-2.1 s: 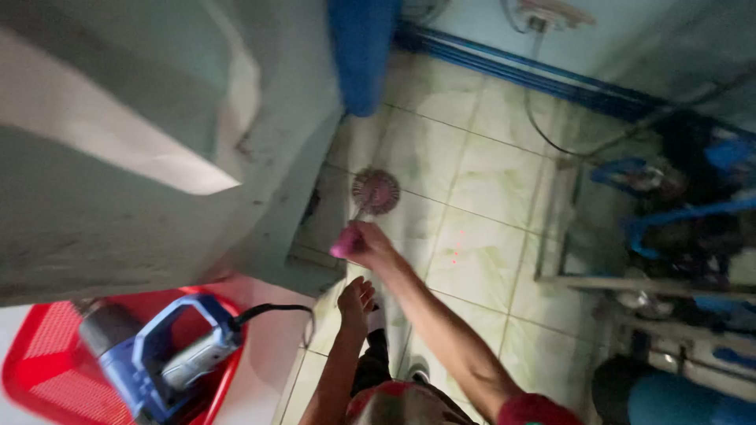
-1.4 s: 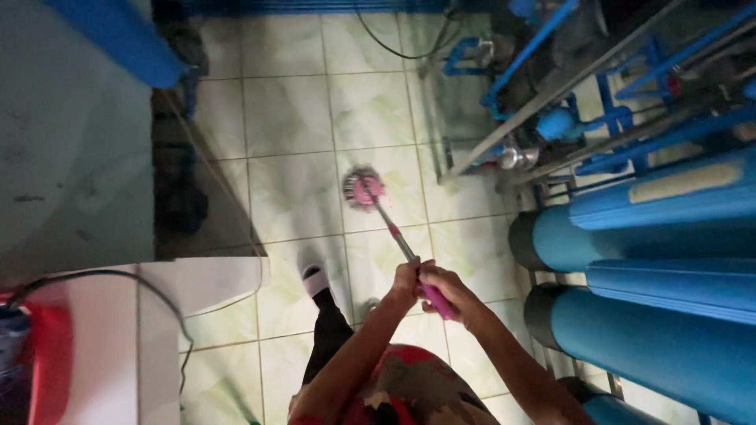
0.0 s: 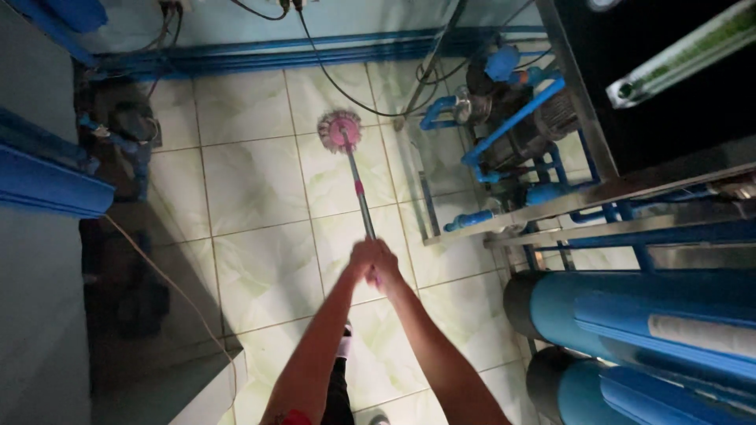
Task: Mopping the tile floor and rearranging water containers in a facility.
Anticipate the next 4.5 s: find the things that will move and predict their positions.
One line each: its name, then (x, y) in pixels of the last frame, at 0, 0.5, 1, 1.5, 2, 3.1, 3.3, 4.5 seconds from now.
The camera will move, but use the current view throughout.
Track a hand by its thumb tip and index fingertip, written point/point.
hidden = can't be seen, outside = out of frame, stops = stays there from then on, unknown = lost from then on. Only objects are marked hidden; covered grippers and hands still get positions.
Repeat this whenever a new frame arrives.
pink spin mop: (358, 187) (351, 206) (348, 195) (345, 255) (396, 200) (358, 281) (370, 274) (352, 272)
left hand: (378, 243)/(372, 245) (355, 289)/(352, 271) (335, 248)/(342, 257) (306, 316)/(312, 309) (364, 233)/(361, 251) (303, 313)/(312, 300) (314, 304)/(322, 293) (299, 312)/(305, 307)
right hand: (373, 244)/(370, 236) (349, 288)/(350, 280) (340, 254)/(335, 250) (304, 330)/(308, 318) (362, 245)/(368, 238) (290, 321)/(299, 316) (306, 313)/(313, 306) (292, 325)/(301, 320)

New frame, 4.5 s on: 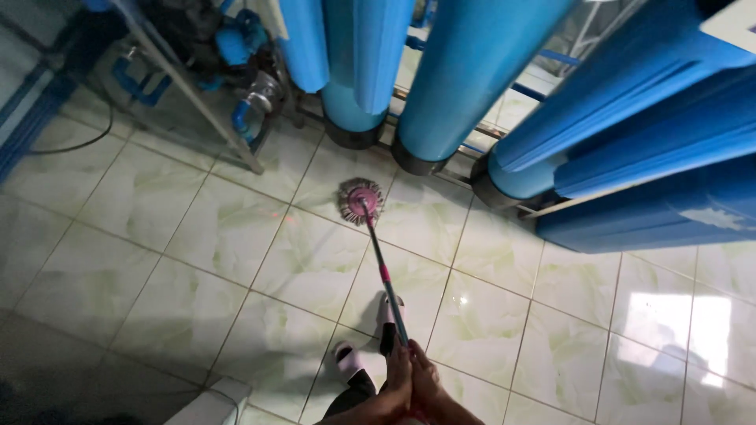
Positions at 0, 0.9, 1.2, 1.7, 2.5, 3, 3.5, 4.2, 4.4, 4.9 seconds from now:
pink spin mop: (384, 272) (371, 305) (356, 402) (313, 418) outside outside outside outside outside outside
left hand: (400, 339)/(398, 329) (410, 354)/(420, 346) (429, 414)/(449, 422) (366, 421)/outside outside outside outside outside outside outside
right hand: (409, 350)/(408, 338) (423, 358)/(414, 353) outside outside outside outside outside outside outside outside

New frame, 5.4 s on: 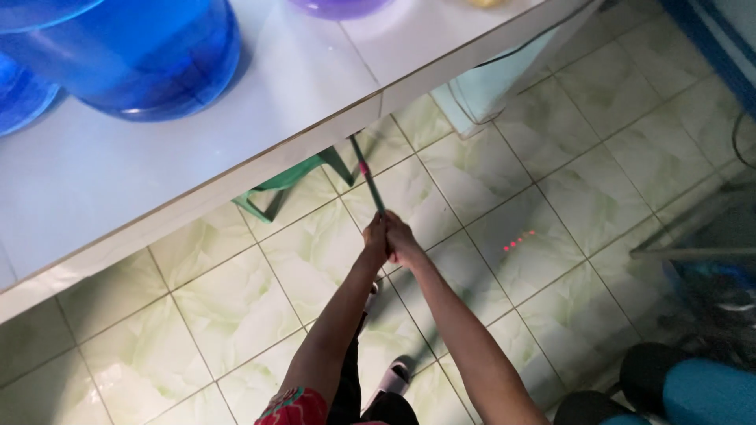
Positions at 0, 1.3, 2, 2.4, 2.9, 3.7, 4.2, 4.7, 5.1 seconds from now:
pink spin mop: (365, 171) (294, 272) (270, 324) (253, 307) outside (177, 305) (100, 351) (92, 301) (197, 361)
left hand: (384, 216)/(384, 211) (334, 311)/(347, 317) (327, 378)/(335, 377) (296, 351)/(309, 354) outside (227, 346)/(244, 347) (159, 408)/(174, 398) (143, 345)/(149, 335) outside/(219, 411)
right hand: (388, 223)/(381, 212) (331, 343)/(326, 332) (322, 404)/(316, 388) (293, 374)/(290, 360) outside (207, 377)/(207, 359) outside/(138, 412) (118, 370)/(120, 355) outside

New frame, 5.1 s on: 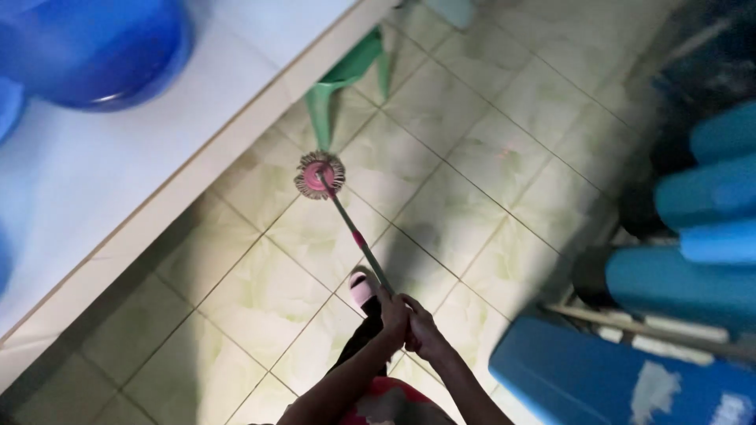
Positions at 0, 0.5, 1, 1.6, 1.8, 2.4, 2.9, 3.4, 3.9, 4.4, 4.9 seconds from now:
pink spin mop: (357, 237) (431, 241) (450, 230) (485, 210) (477, 245) (445, 340) (535, 298) (562, 292) (503, 418) (556, 405) (556, 414)
left hand: (397, 292)/(383, 279) (437, 302)/(427, 291) (429, 287)/(426, 273) (459, 257)/(459, 255) (445, 286)/(442, 292) (402, 382)/(399, 394) (499, 327)/(495, 330) (527, 343)/(522, 337) outside outside outside
right hand: (407, 304)/(398, 293) (448, 321)/(442, 306) (439, 295)/(425, 295) (461, 274)/(464, 261) (445, 309)/(447, 295) (400, 413)/(407, 399) (508, 345)/(511, 335) (523, 350)/(528, 338) outside outside outside

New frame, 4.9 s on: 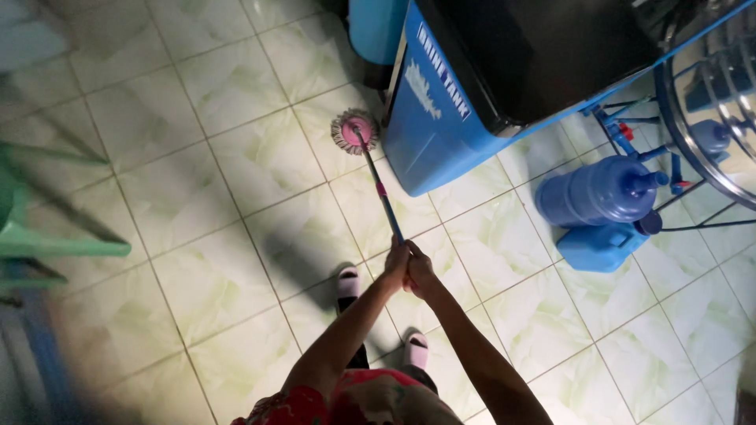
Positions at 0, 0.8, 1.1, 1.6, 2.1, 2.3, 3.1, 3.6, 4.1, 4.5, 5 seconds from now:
pink spin mop: (380, 189) (353, 281) (326, 281) (297, 318) (223, 308) (242, 342) (109, 408) (147, 403) (33, 377) outside outside
left hand: (406, 248)/(401, 235) (412, 311)/(426, 318) (382, 311)/(398, 324) (371, 330)/(385, 329) (291, 314)/(303, 308) (320, 335)/(333, 328) (197, 380)/(212, 368) (222, 389)/(225, 381) (120, 360)/(128, 351) (59, 351)/(76, 347) (67, 344)/(88, 340)
right hand: (410, 258)/(403, 241) (423, 338)/(410, 322) (386, 339)/(376, 321) (377, 365)/(362, 348) (288, 343)/(273, 330) (320, 362)/(306, 354) (182, 405)/(175, 401) (237, 385)/(230, 378) (114, 370)/(106, 369) (49, 357)/(40, 354) (59, 351)/(59, 346)

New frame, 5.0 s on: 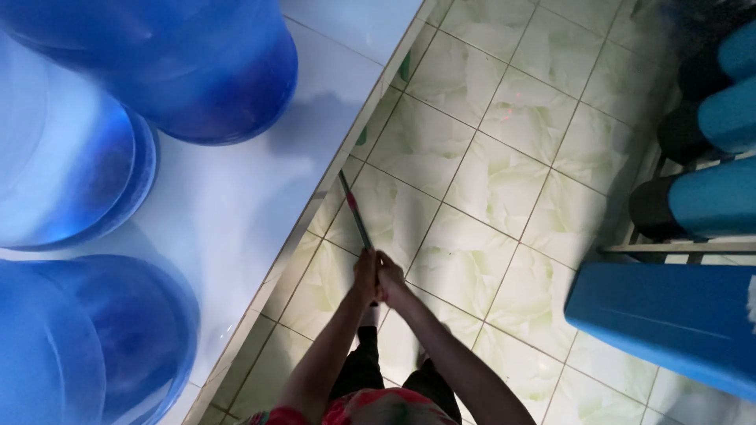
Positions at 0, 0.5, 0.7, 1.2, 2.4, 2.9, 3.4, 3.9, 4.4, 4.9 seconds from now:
pink spin mop: (351, 201) (377, 254) (438, 294) (547, 412) outside outside outside outside outside outside
left hand: (369, 249)/(376, 257) (404, 305)/(404, 304) (452, 353)/(448, 351) outside outside outside outside outside outside outside
right hand: (378, 259)/(373, 251) (421, 330)/(413, 313) (468, 384)/(461, 364) outside outside outside outside outside outside outside

